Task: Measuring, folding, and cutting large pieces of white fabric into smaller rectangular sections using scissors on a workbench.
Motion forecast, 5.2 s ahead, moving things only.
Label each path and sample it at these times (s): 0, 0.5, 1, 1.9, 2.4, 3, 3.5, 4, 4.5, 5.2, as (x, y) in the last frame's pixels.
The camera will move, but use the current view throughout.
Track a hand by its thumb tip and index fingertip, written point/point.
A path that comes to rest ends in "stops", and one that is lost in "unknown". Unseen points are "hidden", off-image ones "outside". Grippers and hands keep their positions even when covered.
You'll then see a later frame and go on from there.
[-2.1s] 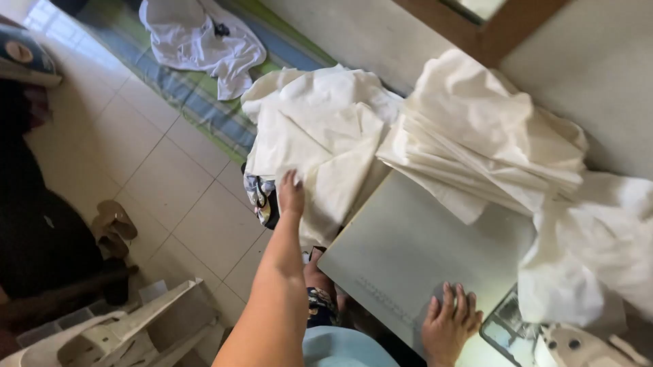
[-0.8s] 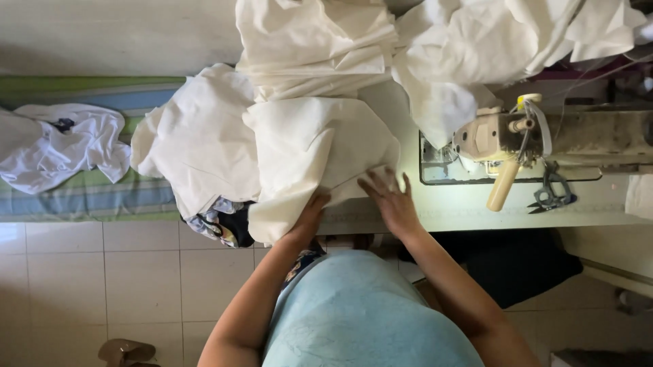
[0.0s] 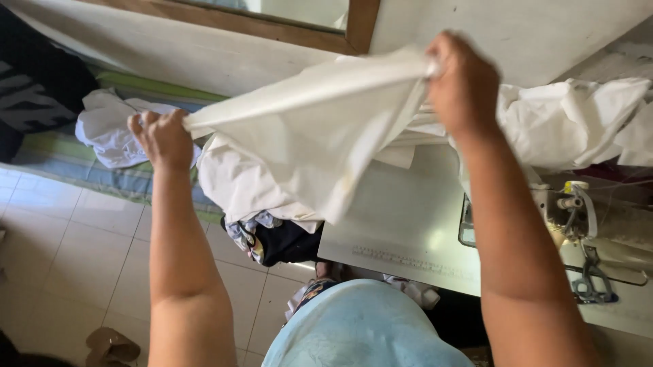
white fabric piece: (321, 122) (353, 176) (362, 224) (385, 232) (394, 233) (390, 231) (390, 231) (393, 236) (420, 230) (425, 224)
left hand: (177, 119)/(184, 113) (213, 188)/(217, 176) (258, 228)/(261, 212) (334, 188)/(333, 177) (329, 195)/(327, 185) (332, 186)/(325, 184) (336, 186)/(324, 179) (344, 189)/(331, 179) (395, 236)/(407, 219) (379, 244)/(392, 229)
right hand: (434, 71)/(433, 56) (484, 285)/(466, 256) (458, 267)/(462, 266) (480, 252)/(475, 242) (501, 261)/(506, 253) (509, 249)/(511, 257) (515, 247)/(512, 256) (477, 254)/(501, 248) (447, 248)/(456, 233) (552, 325)/(536, 330)

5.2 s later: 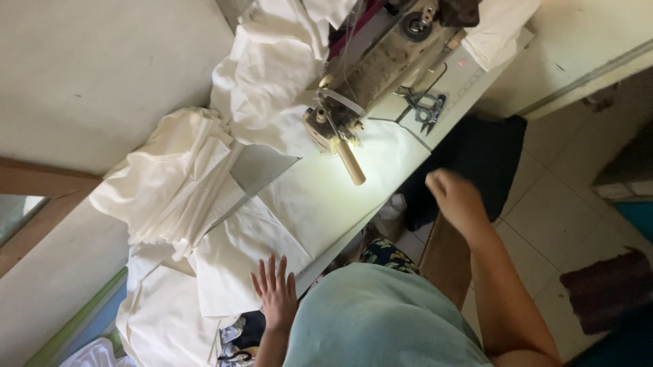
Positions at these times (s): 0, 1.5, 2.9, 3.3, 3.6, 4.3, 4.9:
white fabric piece: (301, 219) (288, 214) stops
small black coin pouch: hidden hidden (244, 295) (254, 296) (243, 290) (240, 285) (250, 269)
left hand: (291, 274)/(283, 258) (293, 227)/(273, 218) (255, 304)/(221, 288) (250, 293)/(252, 288) (224, 298)/(230, 295) (215, 287)/(225, 262) (235, 277)/(237, 252)
right hand: (427, 183)/(429, 191) (326, 1)/outside (246, 284)/(243, 273) (249, 291)/(252, 284) (268, 284)/(262, 270) (259, 284)/(252, 280) (268, 263)/(267, 263)

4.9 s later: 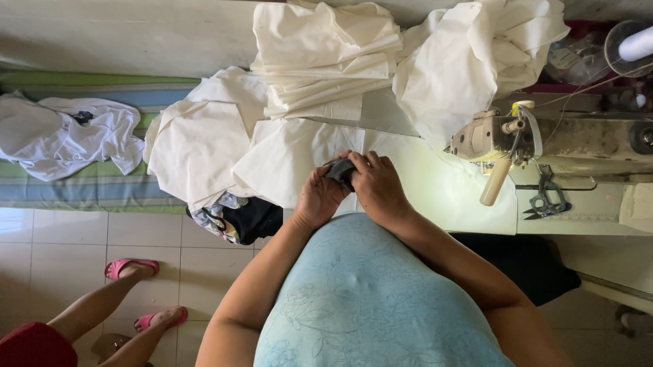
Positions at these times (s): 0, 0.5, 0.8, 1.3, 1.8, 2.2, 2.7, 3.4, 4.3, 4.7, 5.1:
white fabric piece: (383, 153) (383, 153) (383, 153) (383, 153) (383, 153) (383, 153) (383, 153) (383, 153) (369, 181) (397, 189) (406, 190)
small black coin pouch: (341, 172) (334, 170) (339, 171) (339, 167) (335, 160) (337, 159) (571, 35) hidden hidden hidden hidden
left hand: (326, 166)/(345, 151) (318, 163)/(341, 146) (323, 164)/(339, 156) (320, 161)/(343, 144) (343, 171)/(338, 162) (344, 176)/(328, 163) (370, 169)/(371, 153) (188, 188)/(193, 184) (356, 206)/(370, 190) (390, 215)/(402, 198) (334, 189)/(329, 172)
right hand: (357, 182)/(358, 181) (353, 176)/(347, 173) (354, 183)/(352, 177) (386, 154)/(377, 154) (351, 180)/(362, 169) (357, 184)/(360, 182) (557, 62)/(571, 66) (348, 200)/(346, 195) (438, 209)/(468, 206) (427, 193)/(435, 176) (482, 195)/(490, 179)

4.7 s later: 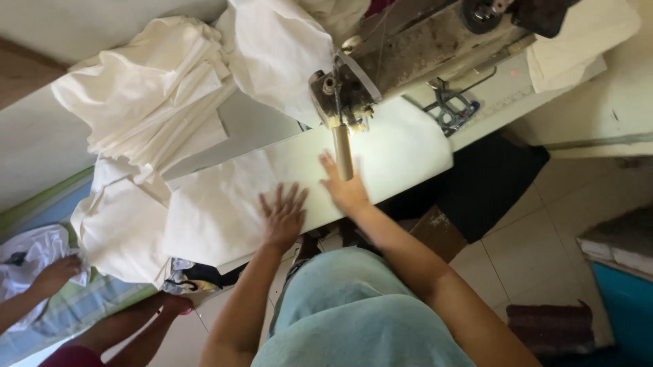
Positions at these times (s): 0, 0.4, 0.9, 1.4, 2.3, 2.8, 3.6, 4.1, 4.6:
white fabric piece: (301, 183) (318, 175) (318, 174) (312, 167) (312, 177) (255, 210) (284, 191) (294, 191) (288, 188)
left hand: (306, 212)/(309, 190) (243, 217)/(230, 203) (272, 167)/(259, 150) (187, 192)/(184, 172) (189, 246)/(194, 242) (88, 284)/(81, 278) (306, 246)/(315, 232) (279, 245)/(284, 231) (267, 239)/(267, 225)
right hand: (319, 179)/(320, 156) (383, 143)/(385, 122) (297, 186)/(288, 166) (292, 187)/(283, 166) (271, 196)/(257, 177) (276, 197)/(274, 171) (295, 194)/(292, 177) (327, 197)/(325, 195) (326, 203)/(317, 189)

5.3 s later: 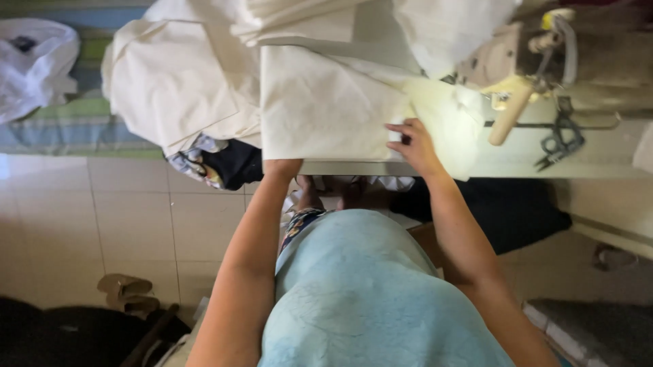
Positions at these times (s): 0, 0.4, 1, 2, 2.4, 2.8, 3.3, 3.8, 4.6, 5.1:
left hand: (322, 137)/(319, 124) (326, 139)/(322, 126) (323, 136)/(314, 124) (298, 165)/(289, 148) (295, 166)/(286, 146) (288, 180)/(288, 161) (288, 171)/(287, 159) (272, 142)/(274, 127) (310, 125)/(306, 100) (315, 129)/(309, 104)
right hand: (386, 144)/(388, 125) (385, 145)/(387, 125) (392, 135)/(392, 114) (394, 135)/(395, 113) (394, 134)/(394, 115) (396, 137)/(393, 116) (395, 140)/(394, 118) (396, 138)/(394, 118) (394, 125)/(389, 89) (392, 121)/(391, 83)

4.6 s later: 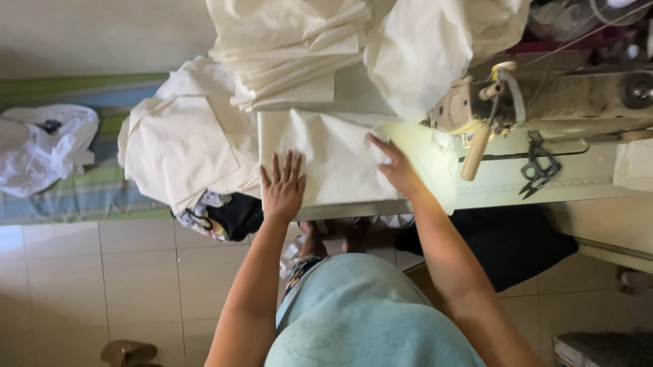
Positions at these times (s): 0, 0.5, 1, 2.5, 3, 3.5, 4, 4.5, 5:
white fabric piece: (342, 163) (345, 160) (345, 175) (353, 167) (353, 164) (347, 165) (343, 162) (348, 161) (349, 186)
left hand: (305, 180)/(300, 159) (310, 183)/(302, 162) (310, 193)/(301, 172) (285, 218)/(267, 188) (274, 214)/(262, 196) (271, 220)/(271, 200) (271, 216)/(254, 198) (275, 207)/(267, 185) (306, 199)/(300, 177)
right hand: (380, 173)/(371, 143) (377, 170)/(372, 139) (376, 157)/(379, 132) (398, 197)/(404, 195) (391, 208)/(400, 198) (387, 201)/(388, 197) (386, 200)/(388, 194) (389, 200)/(389, 193) (352, 175)/(351, 157)

